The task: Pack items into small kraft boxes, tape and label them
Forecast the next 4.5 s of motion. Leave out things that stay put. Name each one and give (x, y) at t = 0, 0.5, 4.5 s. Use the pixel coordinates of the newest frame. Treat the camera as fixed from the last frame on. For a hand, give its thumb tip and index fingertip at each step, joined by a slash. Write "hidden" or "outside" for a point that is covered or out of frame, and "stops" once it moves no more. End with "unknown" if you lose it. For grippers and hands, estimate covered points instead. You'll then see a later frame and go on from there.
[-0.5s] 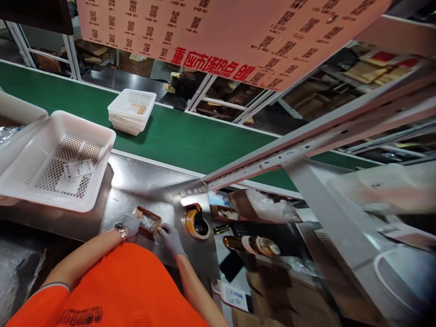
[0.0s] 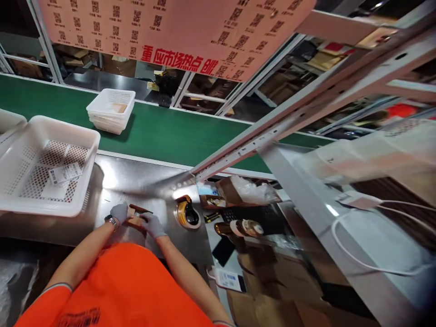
yellow tape dispenser with tape roll: (187, 213) (187, 213) (163, 239)
left hand: (132, 215)/(127, 210) (131, 213)/(127, 213) (129, 206)/(123, 208)
right hand: (141, 226)/(137, 219) (139, 228)/(136, 218) (160, 247)/(156, 235)

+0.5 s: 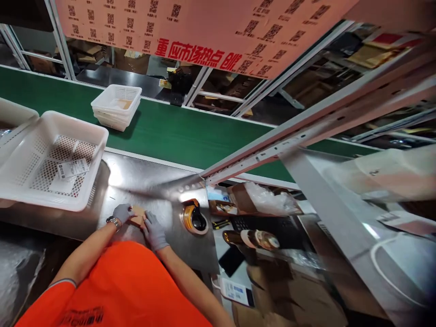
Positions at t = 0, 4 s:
yellow tape dispenser with tape roll: (195, 217) (167, 241)
right hand: (143, 227)/(140, 216) (163, 248)/(160, 236)

